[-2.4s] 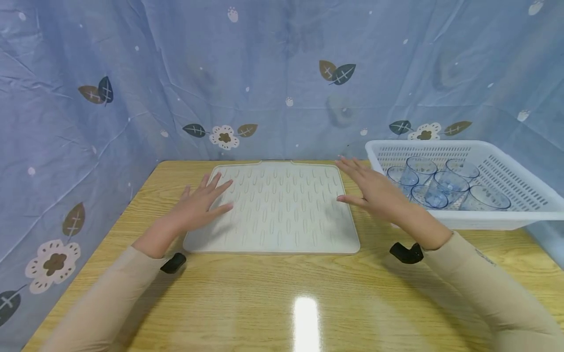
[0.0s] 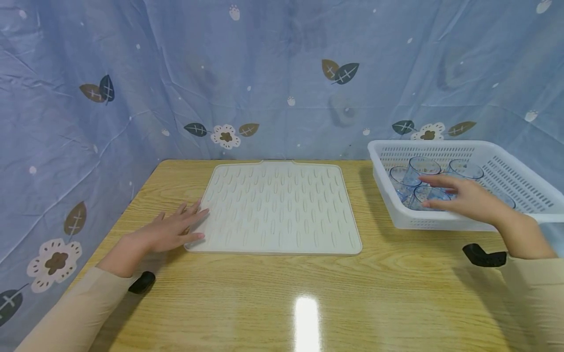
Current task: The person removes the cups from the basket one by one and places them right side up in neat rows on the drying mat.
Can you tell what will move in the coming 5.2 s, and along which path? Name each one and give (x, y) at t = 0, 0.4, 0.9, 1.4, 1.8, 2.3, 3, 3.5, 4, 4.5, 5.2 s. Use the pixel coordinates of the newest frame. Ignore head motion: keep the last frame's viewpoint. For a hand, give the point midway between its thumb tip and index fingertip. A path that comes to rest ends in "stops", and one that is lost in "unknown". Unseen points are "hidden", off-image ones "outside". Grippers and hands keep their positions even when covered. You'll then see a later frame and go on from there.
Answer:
clear blue cup: (428, 199) (428, 199) (428, 199) (428, 199) (429, 200) (429, 200) (430, 198) (431, 194) (433, 189) (433, 184) (426, 177)
right hand: (425, 191) (426, 193) (427, 195) (428, 197) (427, 197) (429, 199) (430, 195) (431, 189) (430, 182) (430, 179) (420, 173)

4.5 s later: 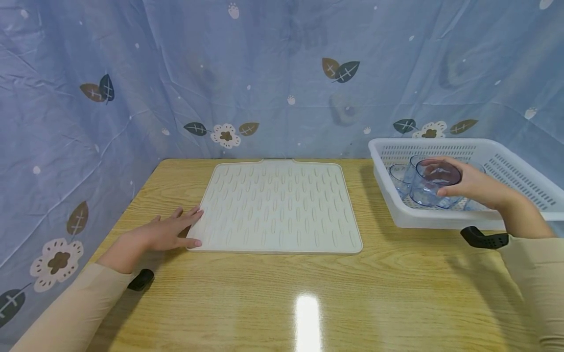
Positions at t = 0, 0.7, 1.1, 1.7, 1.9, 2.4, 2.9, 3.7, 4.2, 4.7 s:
clear blue cup: (434, 183) (427, 176) (416, 175) (388, 174) (377, 175) (353, 174) (333, 173) (304, 173) (286, 177) (270, 179)
right hand: (431, 178) (421, 172) (409, 169) (381, 167) (370, 169) (346, 167) (327, 167) (300, 169) (282, 171) (265, 173)

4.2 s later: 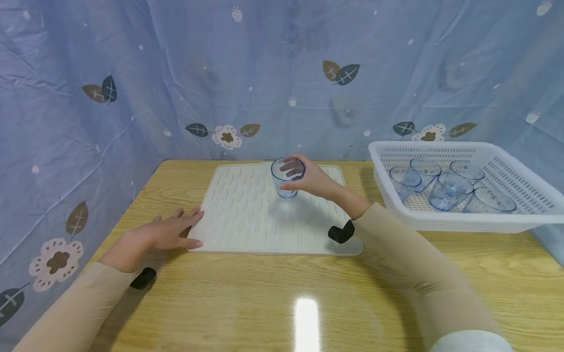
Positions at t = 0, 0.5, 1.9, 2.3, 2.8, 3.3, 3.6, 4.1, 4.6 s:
clear blue cup: (287, 178) (271, 180) (248, 185) (245, 185) stops
right hand: (283, 172) (266, 174) (243, 179) (241, 179) (238, 180) (237, 180) (238, 180) (241, 181) (252, 180)

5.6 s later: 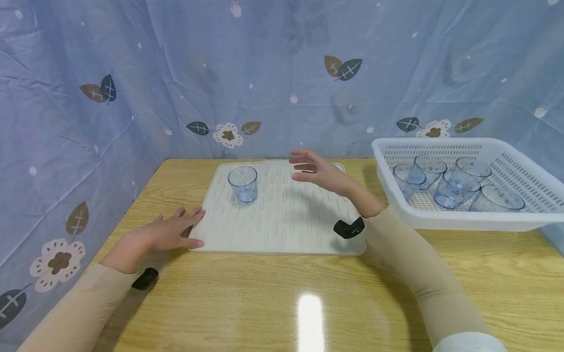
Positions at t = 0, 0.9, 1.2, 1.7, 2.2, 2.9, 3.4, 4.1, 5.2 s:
right hand: (293, 164) (339, 163) (358, 162) (388, 160) (412, 161) (427, 172) (422, 179) (413, 179) (413, 175)

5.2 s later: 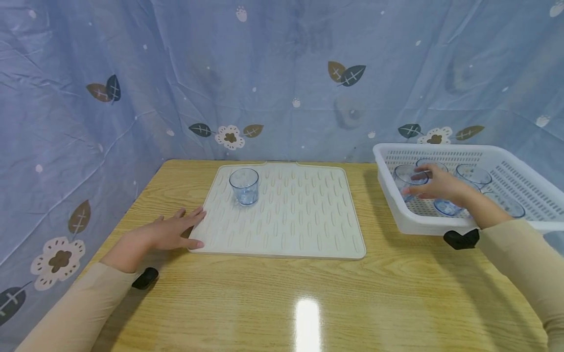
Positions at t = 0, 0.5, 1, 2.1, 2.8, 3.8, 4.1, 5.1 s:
clear blue cup: (409, 182) (414, 180) (417, 177) (425, 169) (403, 166) (364, 171) (354, 172) (323, 181)
right hand: (413, 180) (416, 175) (420, 169) (420, 159) (397, 157) (359, 164) (350, 166) (320, 175)

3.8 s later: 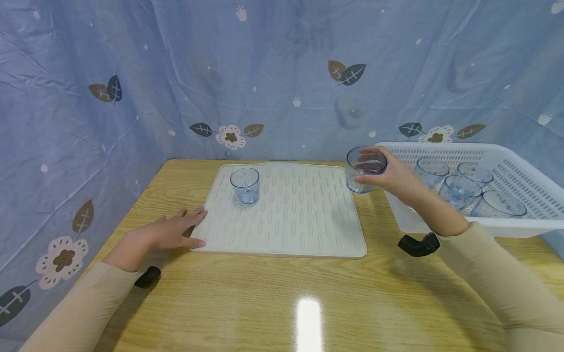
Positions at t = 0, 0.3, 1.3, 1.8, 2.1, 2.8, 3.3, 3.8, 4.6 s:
clear blue cup: (364, 170) (354, 172) (324, 181) (308, 185) (303, 185) (296, 188) stops
right hand: (360, 163) (350, 166) (320, 175) (304, 179) (299, 179) (292, 182) stops

